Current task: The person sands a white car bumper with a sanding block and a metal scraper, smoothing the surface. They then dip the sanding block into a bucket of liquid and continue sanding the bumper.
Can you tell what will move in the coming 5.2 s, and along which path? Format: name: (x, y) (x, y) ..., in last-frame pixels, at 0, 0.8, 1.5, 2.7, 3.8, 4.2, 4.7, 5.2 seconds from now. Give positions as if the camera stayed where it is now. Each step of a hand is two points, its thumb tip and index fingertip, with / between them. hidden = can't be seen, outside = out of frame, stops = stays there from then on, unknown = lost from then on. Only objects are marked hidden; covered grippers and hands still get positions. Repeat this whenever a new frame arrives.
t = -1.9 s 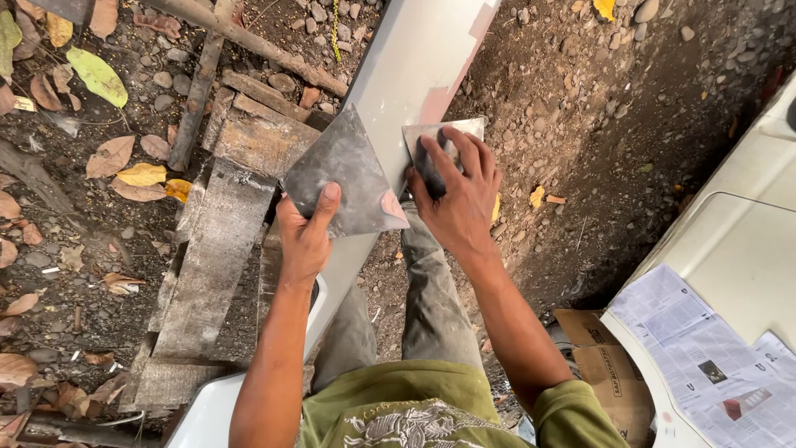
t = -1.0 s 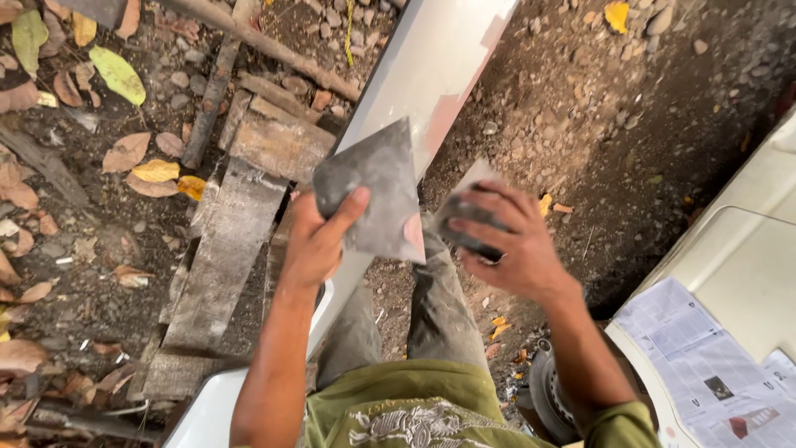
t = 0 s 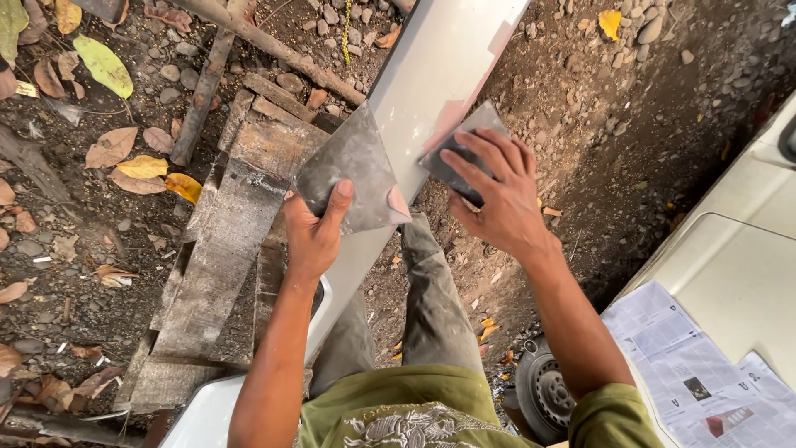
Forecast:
large metal putty scraper with pink filler: (353, 175) (362, 175) (361, 171) (351, 162) (411, 200) (364, 164) (419, 164) (366, 151)
small metal scraper with dark grip: (468, 149) (470, 188) (478, 197) (459, 159) (468, 237) (513, 173) (513, 158) (509, 131)
left hand: (345, 186)/(345, 200) (355, 192)/(357, 213) (352, 183)/(354, 216) (344, 173)/(348, 179) (409, 212)/(404, 228) (359, 181)/(357, 195) (417, 170)/(408, 195) (364, 162)/(361, 174)
right hand: (455, 197)/(446, 157) (456, 236)/(450, 201) (467, 243)/(453, 215) (433, 190)/(437, 150) (460, 290)/(463, 253) (503, 215)/(500, 178) (509, 208)/(496, 185) (486, 163)/(491, 126)

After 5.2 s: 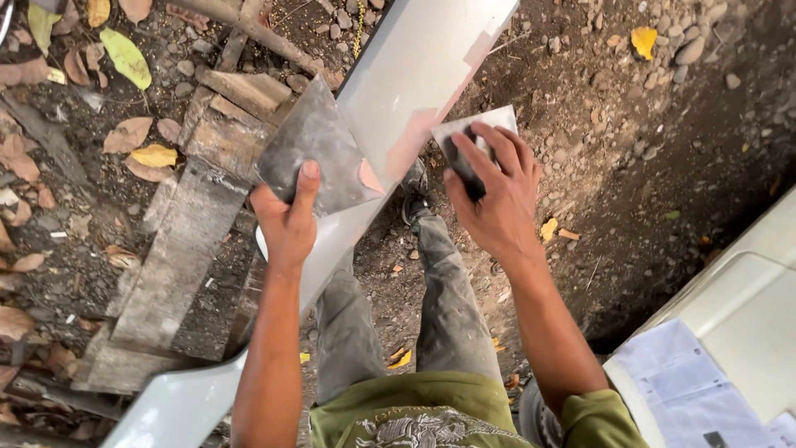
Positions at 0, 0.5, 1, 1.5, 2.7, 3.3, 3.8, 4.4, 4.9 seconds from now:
large metal putty scraper with pink filler: (316, 156) (317, 150) (315, 147) (307, 145) (329, 184) (295, 145) (292, 145) (287, 142) (284, 142)
small metal scraper with dark grip: (476, 146) (457, 133) (438, 151) (418, 174) (415, 217) (455, 129) (447, 135) (423, 164) (409, 190)
left hand: (309, 166)/(312, 178) (308, 160)/(315, 174) (307, 160)/(313, 169) (291, 157)/(301, 169) (330, 213)/(341, 227) (286, 163)/(301, 178) (284, 160)/(299, 171) (277, 159)/(294, 169) (273, 160)/(291, 166)
right hand: (450, 178)/(457, 139) (426, 156)/(436, 120) (408, 180)/(415, 141) (389, 205)/(395, 168) (395, 263)/(392, 227) (428, 155)/(440, 117) (419, 165)/(428, 128) (398, 197)/(402, 156) (380, 221)/(385, 181)

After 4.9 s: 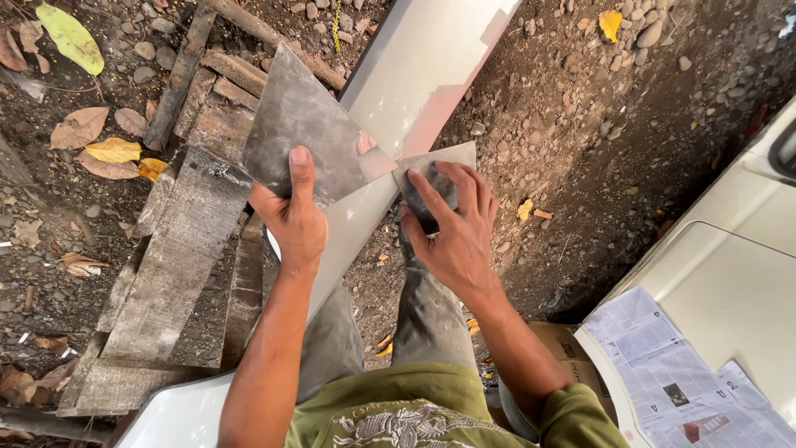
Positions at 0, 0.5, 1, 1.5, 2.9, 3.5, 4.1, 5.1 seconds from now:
large metal putty scraper with pink filler: (307, 134) (318, 137) (424, 229) (309, 180) (314, 178) (323, 222) (308, 208) (340, 198)
small metal scraper with dark grip: (435, 180) (439, 222) (484, 240) (499, 98) (447, 184) (456, 206) (438, 185) (500, 89)
left hand: (298, 154)/(312, 160) (299, 154)/(312, 166) (409, 236)/(410, 240) (306, 197)/(304, 191) (309, 198)/(308, 192) (325, 249)/(326, 261) (303, 228)/(302, 224) (335, 213)/(332, 209)
right hand: (405, 213)/(411, 172) (422, 262)/(424, 226) (487, 300)/(481, 265) (471, 134)/(485, 105) (435, 222)/(438, 197) (447, 255)/(443, 229) (421, 220)/(428, 194) (476, 126)/(494, 90)

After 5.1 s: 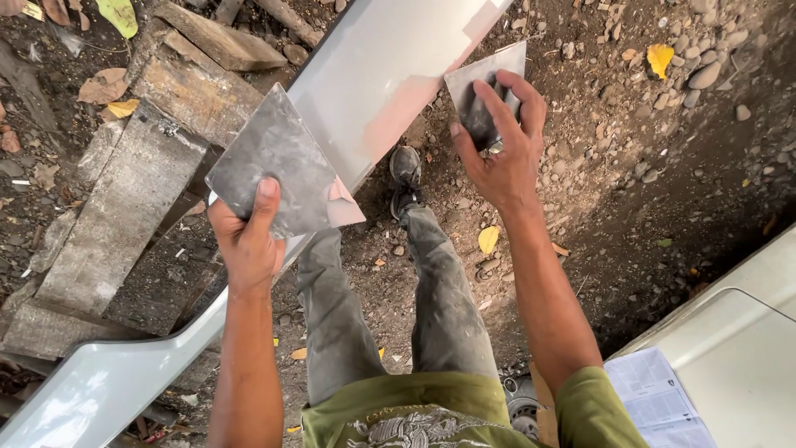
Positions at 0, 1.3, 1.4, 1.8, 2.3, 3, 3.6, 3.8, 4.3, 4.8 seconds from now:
large metal putty scraper with pink filler: (281, 172) (286, 180) (265, 171) (261, 167) (264, 166) (309, 229) (233, 207) (233, 204) stops
small metal scraper with dark grip: (486, 88) (467, 151) (486, 120) (464, 111) (421, 147) (454, 217) (411, 184) (406, 173) stops
left hand: (270, 186)/(272, 183) (270, 198)/(276, 207) (250, 191)/(257, 202) (244, 184)/(243, 203) (246, 180)/(248, 194) (299, 246)/(304, 263) (225, 233)/(236, 238) (227, 227)/(240, 235) stops
right hand: (458, 126)/(478, 88) (455, 193)/(459, 161) (475, 156)/(484, 121) (453, 146)/(465, 106) (406, 190)/(410, 159) (452, 264)/(440, 245) (399, 225)/(388, 198) (392, 213)/(380, 188) stops

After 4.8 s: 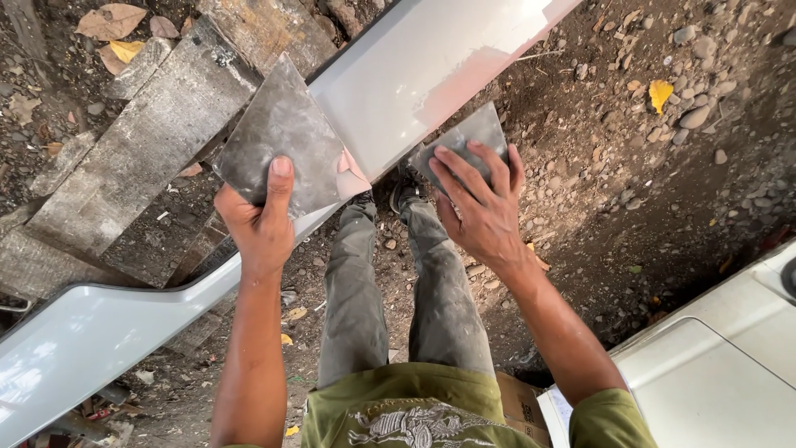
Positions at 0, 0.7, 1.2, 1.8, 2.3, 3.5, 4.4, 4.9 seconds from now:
large metal putty scraper with pink filler: (287, 142) (287, 141) (288, 141) (289, 141) (287, 142) (313, 160) (298, 120) (301, 117)
small metal scraper with dark grip: (461, 151) (462, 137) (449, 146) (453, 141) (448, 145) (435, 223) (453, 172) (442, 157)
left hand: (282, 165)/(287, 176) (281, 164)/(288, 174) (281, 165)/(286, 173) (280, 164)/(284, 169) (281, 165)/(286, 171) (306, 187)/(306, 209) (282, 132)/(289, 140) (283, 128)/(290, 137)
right hand: (438, 193)/(432, 162) (437, 181)/(430, 149) (426, 190)/(421, 157) (426, 182)/(425, 152) (422, 185)/(421, 156) (429, 274)/(429, 243) (423, 206)/(444, 169) (404, 186)/(429, 153)

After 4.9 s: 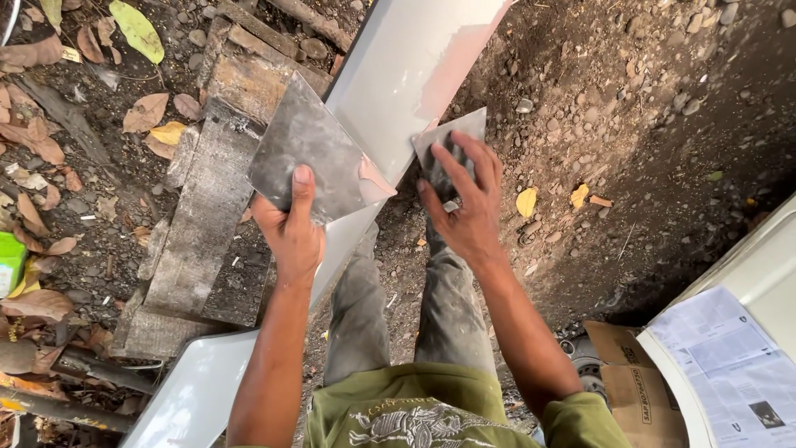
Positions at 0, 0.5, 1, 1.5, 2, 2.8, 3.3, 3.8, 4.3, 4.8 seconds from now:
large metal putty scraper with pink filler: (315, 158) (347, 174) (335, 172) (323, 170) (362, 189) (345, 165) (365, 186) (349, 159) (390, 189) (540, 185)
small metal scraper with dark grip: (450, 147) (434, 207) (486, 140) (446, 174) (459, 191) (446, 166) (454, 198) (445, 138) (484, 198) (546, 214)
left hand: (304, 174)/(311, 178) (335, 198)/(341, 213) (323, 186)/(326, 193) (311, 185)/(314, 192) (344, 196)/(348, 202) (334, 177)/(334, 166) (353, 190)/(356, 197) (336, 168)/(338, 158) (370, 205)/(368, 229) (543, 211)/(538, 179)
right hand: (424, 184)/(437, 148) (422, 261)/(430, 223) (458, 186)/(468, 147) (423, 217)/(425, 183) (447, 238)/(452, 211) (423, 208)/(435, 178) (453, 241)/(450, 218) (436, 176)/(442, 146) (498, 250)/(494, 218) (537, 264)/(531, 223)

